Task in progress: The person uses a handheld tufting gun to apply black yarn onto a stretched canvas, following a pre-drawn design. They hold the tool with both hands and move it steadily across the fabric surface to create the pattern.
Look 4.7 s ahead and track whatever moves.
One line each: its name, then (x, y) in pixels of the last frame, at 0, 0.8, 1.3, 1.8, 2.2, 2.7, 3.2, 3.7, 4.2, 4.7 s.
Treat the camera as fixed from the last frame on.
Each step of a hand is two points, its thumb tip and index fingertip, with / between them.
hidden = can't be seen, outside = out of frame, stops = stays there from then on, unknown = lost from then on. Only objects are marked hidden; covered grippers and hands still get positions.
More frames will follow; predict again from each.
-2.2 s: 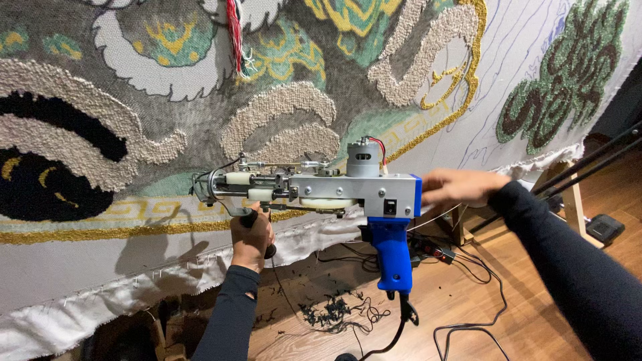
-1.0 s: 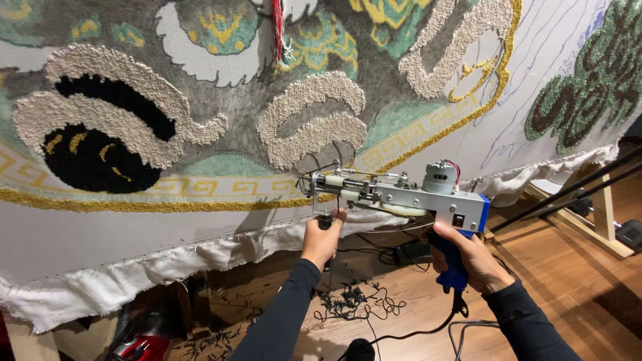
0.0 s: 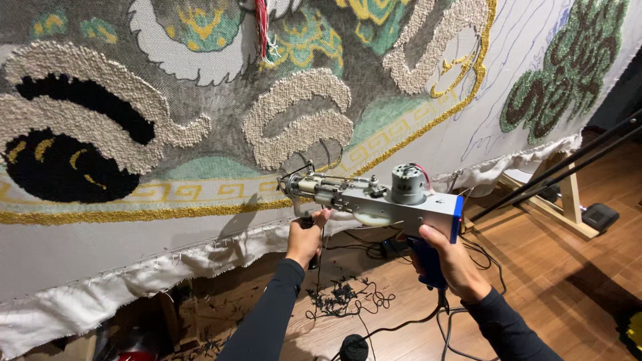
silver and blue tufting gun: (389, 209) (414, 210) (409, 210) (394, 210) (387, 209) (385, 206) (388, 206) (388, 206) (388, 206) (381, 204)
left hand: (328, 209)/(330, 222) (333, 221)/(341, 220) (335, 211)/(326, 230) (325, 211)/(321, 219) (321, 209)/(319, 216) (317, 207)/(311, 223) (321, 209)/(316, 225) (322, 208)/(313, 226) (319, 208)/(314, 224) (315, 205)/(307, 223)
right hand: (424, 227)/(407, 241) (454, 225)/(414, 246) (438, 234)/(410, 246) (419, 236)/(397, 245) (412, 232)/(388, 244) (409, 230)/(387, 243) (415, 229)/(392, 241) (415, 228)/(392, 240) (413, 227)/(388, 240) (406, 225)/(382, 238)

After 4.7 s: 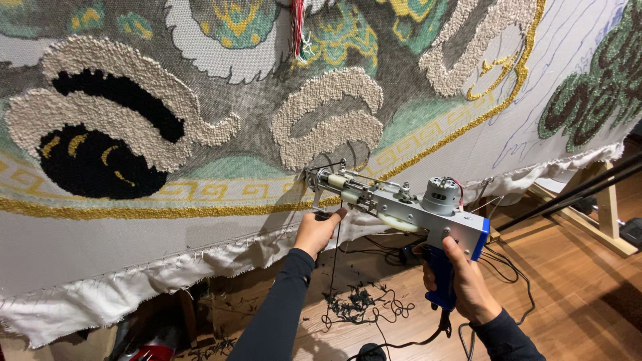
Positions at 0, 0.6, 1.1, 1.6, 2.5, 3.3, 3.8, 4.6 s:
silver and blue tufting gun: (417, 215) (403, 210) (388, 209) (390, 210) (387, 209) (387, 209) (390, 207) (395, 211)
left hand: (343, 211)/(335, 230) (335, 211)/(327, 221) (329, 212)/(328, 215) (330, 219)/(325, 221) (321, 210)/(324, 213) (322, 202)/(316, 217) (323, 200)/(318, 214) (330, 205)/(330, 200)
right hand: (448, 240)/(418, 252) (428, 235)/(411, 255) (407, 241)/(403, 241) (406, 240)/(403, 247) (401, 240)/(394, 250) (400, 238)/(392, 251) (402, 237)/(395, 249) (414, 242)/(404, 252)

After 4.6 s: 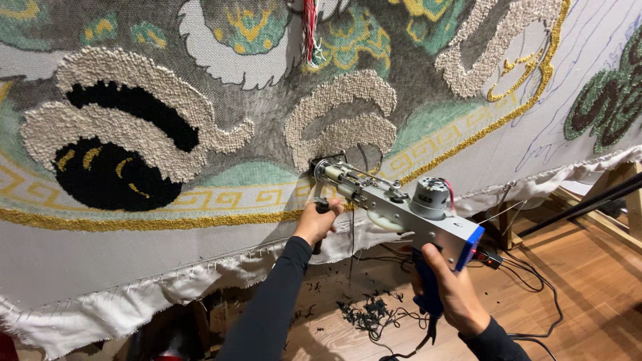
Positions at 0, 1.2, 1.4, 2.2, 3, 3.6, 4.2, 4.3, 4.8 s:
silver and blue tufting gun: (407, 215) (437, 225) (435, 224) (429, 221) (399, 217) stops
left hand: (339, 209)/(340, 203) (362, 223)/(367, 229) (360, 223)/(365, 229) (359, 220)/(359, 226) (348, 210)/(346, 213) (347, 218)/(340, 221) (342, 207)/(337, 216) (342, 206)/(341, 204) (341, 202)/(340, 205)
right hand: (428, 247)/(417, 257) (479, 254)/(438, 267) (475, 251)/(434, 264) (467, 248)/(428, 261) (422, 254)/(421, 260) (419, 247)/(409, 253) stops

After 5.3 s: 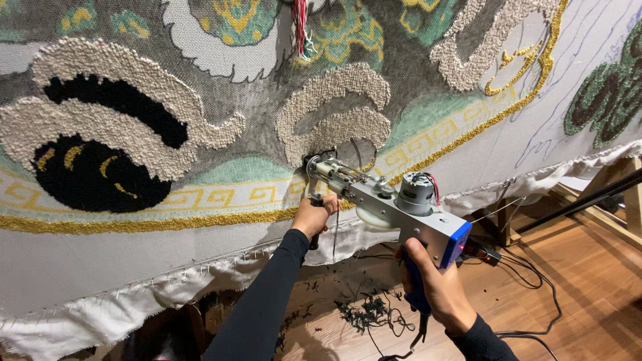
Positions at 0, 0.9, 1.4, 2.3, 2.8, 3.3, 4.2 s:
silver and blue tufting gun: (396, 211) (392, 210) (393, 210) (446, 218) (449, 225) (436, 228) (426, 221)
left hand: (336, 200)/(336, 209) (336, 198)/(336, 198) (334, 199)/(334, 194) (364, 215)/(358, 223) (368, 214)/(369, 213) (361, 227)/(364, 234) (357, 218)/(356, 222)
right hand: (412, 242)/(403, 256) (409, 241)/(401, 249) (413, 240)/(402, 248) (494, 253)/(441, 254) (497, 257)/(442, 261) (483, 260)/(434, 268) (470, 249)/(424, 262)

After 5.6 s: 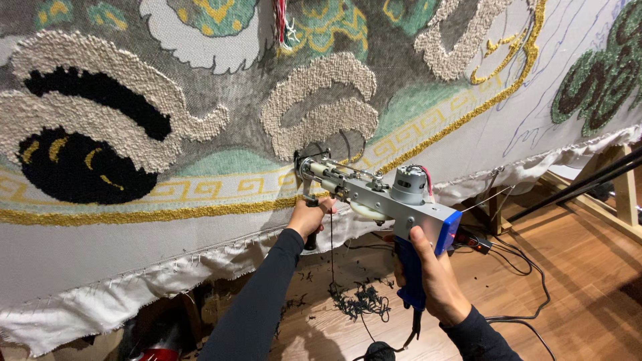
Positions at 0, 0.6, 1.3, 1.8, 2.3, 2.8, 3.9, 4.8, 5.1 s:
silver and blue tufting gun: (389, 205) (387, 202) (388, 201) (386, 202) (389, 203) (431, 212) (430, 215) (389, 207) (371, 211)
left hand: (332, 200)/(330, 201) (329, 194)/(330, 196) (328, 190)/(327, 195) (326, 192)/(325, 192) (327, 193)/(327, 191) (353, 206)/(357, 210) (356, 216)/(357, 222) (336, 205)/(332, 209) (329, 200)/(320, 215)
right hand: (417, 229)/(389, 243) (410, 225)/(388, 247) (410, 227)/(386, 246) (407, 229)/(386, 248) (411, 233)/(392, 248) (472, 243)/(427, 245) (473, 243)/(428, 252) (415, 238)/(407, 252) (386, 249)/(391, 251)

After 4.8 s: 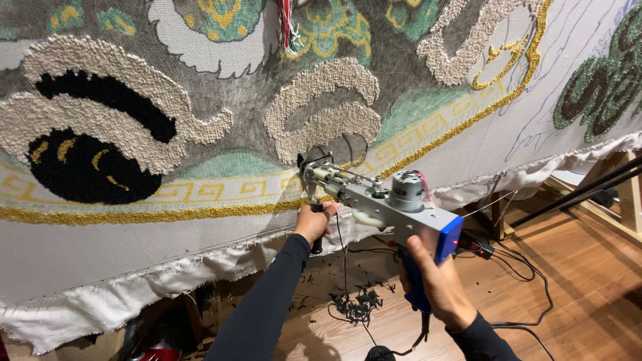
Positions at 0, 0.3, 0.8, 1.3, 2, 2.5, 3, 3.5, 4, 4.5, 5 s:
silver and blue tufting gun: (389, 209) (371, 213) (399, 205) (436, 210) (427, 209) (425, 207) (414, 205) (385, 209) stops
left hand: (337, 207)/(333, 211) (330, 201)/(320, 216) (340, 204)/(336, 197) (363, 215)/(362, 216) (357, 213)/(353, 214) (356, 212)/(352, 213) (349, 206)/(347, 204) (332, 204)/(331, 201) (329, 200)/(328, 198) stops
right hand: (414, 239)/(406, 254) (384, 250)/(390, 252) (428, 232)/(409, 257) (484, 233)/(434, 249) (474, 232)/(426, 248) (470, 229)/(422, 247) (453, 229)/(411, 246) (407, 237)/(387, 251) (403, 235)/(382, 254) stops

